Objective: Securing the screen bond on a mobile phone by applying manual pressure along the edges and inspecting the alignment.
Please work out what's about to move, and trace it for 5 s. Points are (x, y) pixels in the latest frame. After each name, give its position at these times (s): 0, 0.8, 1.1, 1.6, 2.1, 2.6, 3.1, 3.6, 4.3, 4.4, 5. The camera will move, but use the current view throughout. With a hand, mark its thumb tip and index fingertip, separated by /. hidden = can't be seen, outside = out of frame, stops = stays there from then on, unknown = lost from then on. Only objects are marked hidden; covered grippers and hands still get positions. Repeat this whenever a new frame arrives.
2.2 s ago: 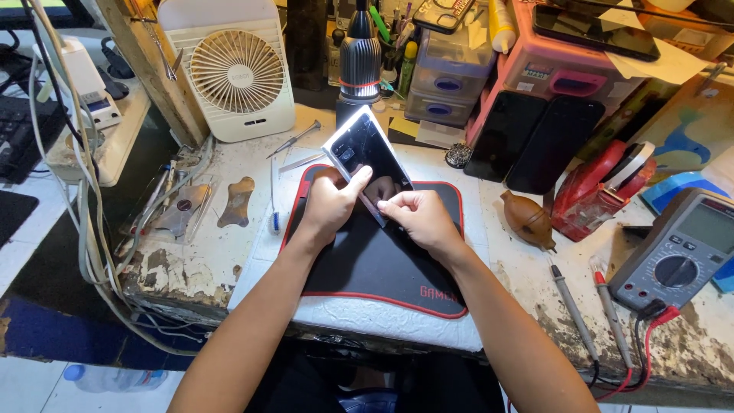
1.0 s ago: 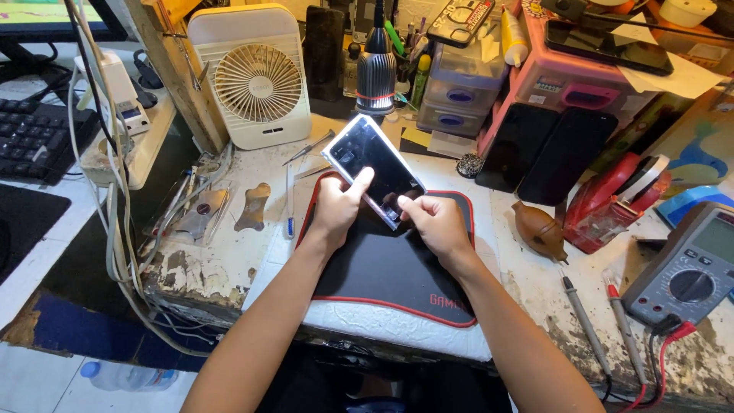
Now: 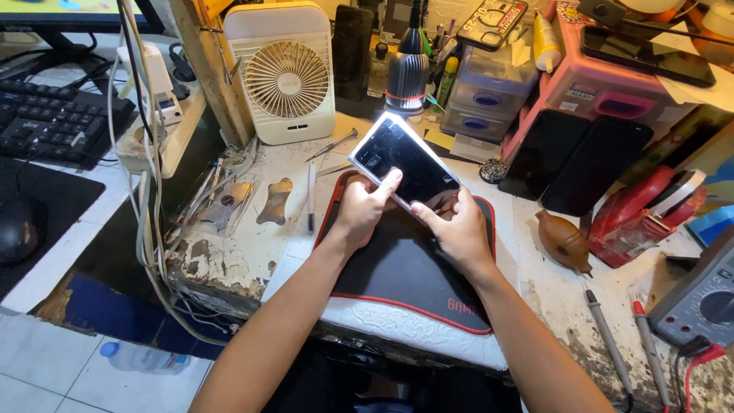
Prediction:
silver-edged phone with black screen: (405, 166) (402, 166) (399, 162) (396, 164) (398, 167) (395, 167) (405, 174) (396, 173) stops
left hand: (401, 175)/(401, 172) (396, 172)/(397, 166) (391, 168)/(394, 162) (380, 163)/(387, 163) (382, 160)/(389, 163) (392, 170)/(392, 168) (409, 179)/(407, 183) (400, 173)/(397, 184) (399, 175)/(393, 183) (402, 174)/(394, 182) (394, 175)/(389, 186)
right hand: (411, 202)/(435, 201) (412, 206)/(431, 194) (418, 207)/(433, 186) (431, 205)/(434, 183) (432, 202)/(432, 188) (427, 207)/(446, 187) (423, 202)/(455, 197) (434, 207)/(436, 202) (423, 213)/(420, 207) stops

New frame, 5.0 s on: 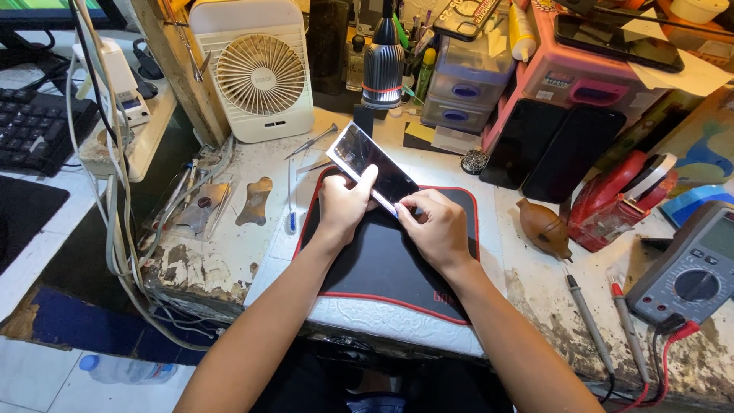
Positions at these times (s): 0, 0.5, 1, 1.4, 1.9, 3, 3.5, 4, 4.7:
silver-edged phone with black screen: (373, 168) (369, 169) (366, 171) (370, 171) (370, 172) (371, 171) (378, 165) (406, 184) (397, 178)
left hand: (375, 170)/(371, 181) (370, 167)/(369, 179) (366, 163)/(361, 175) (373, 165)/(368, 173) (373, 162)/(369, 171) (371, 163)/(366, 174) (369, 167)/(368, 173) (396, 175)/(402, 181) (367, 156)/(384, 167)
right hand: (402, 207)/(400, 204) (399, 207)/(397, 203) (404, 207)/(398, 203) (406, 205)/(405, 194) (405, 207)/(404, 195) (402, 209)/(401, 204) (398, 213)/(398, 198) (401, 199)/(402, 204) (406, 182)/(406, 196)

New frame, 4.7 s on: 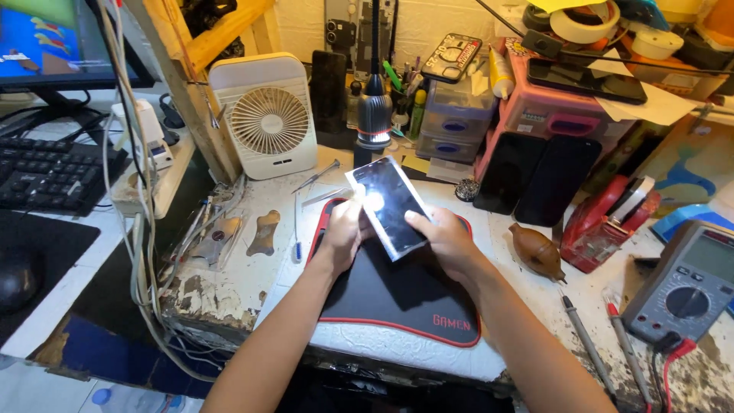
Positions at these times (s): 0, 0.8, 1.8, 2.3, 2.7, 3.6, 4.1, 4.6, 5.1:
silver-edged phone with black screen: (389, 206) (317, 44) (299, 67) stops
left hand: (365, 188)/(381, 197) (364, 205)/(379, 211) (368, 200)/(377, 213) (361, 194)/(373, 208) (366, 196)/(363, 212) (366, 193)/(352, 207) (363, 203)/(363, 208) (356, 203)/(356, 197) (358, 207)/(360, 202)
right hand: (401, 210)/(402, 223) (320, 50)/(320, 61) (309, 94)/(298, 96) (379, 162)/(379, 157) (384, 221)/(375, 212) (377, 226)/(378, 229) (368, 229)/(363, 224) (413, 214)/(406, 211) (422, 189)/(411, 188)

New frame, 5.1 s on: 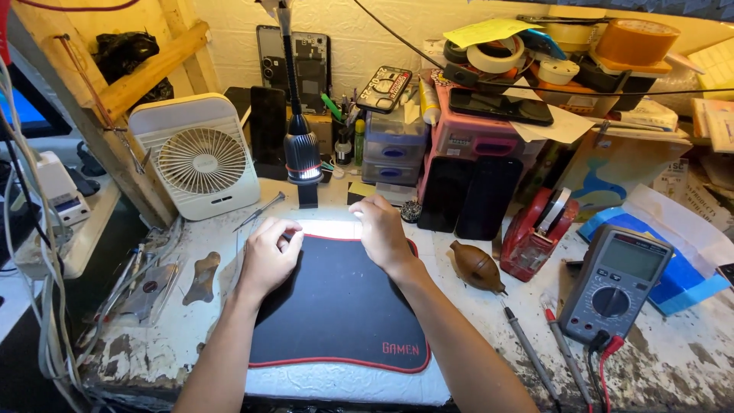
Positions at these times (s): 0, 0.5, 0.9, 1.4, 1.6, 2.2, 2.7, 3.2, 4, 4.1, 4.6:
left hand: (297, 236)/(299, 230) (316, 231)/(324, 225) (325, 239)/(330, 234) (323, 248)/(328, 241) (322, 248)/(327, 242) (321, 249)/(327, 244) (322, 248)/(326, 244) (322, 248)/(326, 245) (327, 243)/(333, 237) (337, 250)/(343, 244) (336, 250)/(343, 247)
right hand: (360, 212)/(349, 211) (359, 206)/(336, 205) (356, 210)/(329, 211) (353, 212)/(326, 212) (353, 212)/(325, 213) (352, 215)/(325, 214) (352, 216)/(325, 215) (352, 213)/(324, 213) (360, 207)/(323, 210) (362, 207)/(323, 213) (355, 209)/(323, 221)

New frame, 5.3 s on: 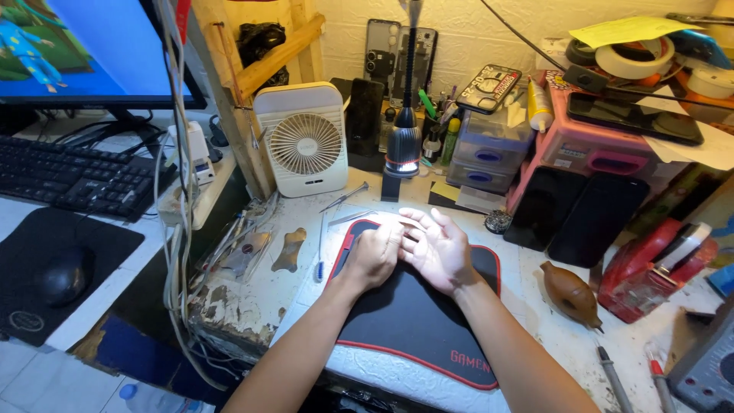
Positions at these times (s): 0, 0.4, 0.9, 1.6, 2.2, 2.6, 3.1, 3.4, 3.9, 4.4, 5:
black smartphone: (542, 206) (542, 206) (542, 206) (533, 193) (517, 197) (518, 200) (505, 218) (406, 244) (391, 238) (395, 230) (386, 223)
left hand: (396, 228)/(390, 243) (402, 232)/(403, 226) (399, 237)/(403, 228) (400, 239)/(404, 229) (400, 241)/(404, 232) (400, 244)/(404, 235) (400, 243)/(406, 236) (409, 264)/(414, 219) (397, 251)/(390, 221) (376, 233)/(374, 214) (366, 229)/(356, 204)
right hand: (434, 208)/(400, 212) (481, 209)/(486, 192) (512, 197)/(522, 170) (513, 200)/(508, 173) (507, 201)/(489, 191) (516, 202)/(489, 194) (511, 215)/(474, 205) (412, 230)/(398, 237) (398, 245)/(389, 224) (409, 232)/(412, 243) (400, 235)/(402, 243)

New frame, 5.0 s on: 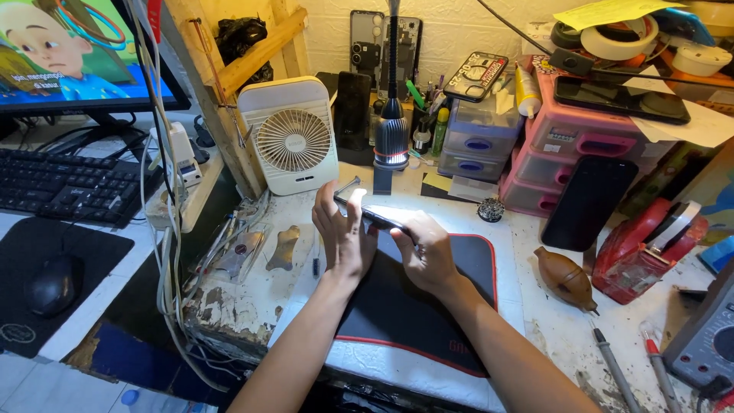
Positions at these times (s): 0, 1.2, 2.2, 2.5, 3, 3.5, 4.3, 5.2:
black smartphone: (376, 217) (539, 217) (557, 197) (556, 198) (548, 196) (574, 190) stops
left hand: (358, 224)/(347, 200) (475, 226)/(479, 218) (525, 202)/(511, 183) (524, 200)/(509, 181) (518, 200)/(511, 177) (544, 174)/(597, 159) (529, 223)/(568, 211) (538, 225)/(571, 217)
right hand: (391, 228)/(393, 236) (391, 241)/(389, 252) (381, 245)/(376, 251) (383, 246)/(378, 252) (383, 248)/(378, 256) (383, 245)/(378, 254) (379, 251)/(376, 251) (375, 255)/(372, 252)

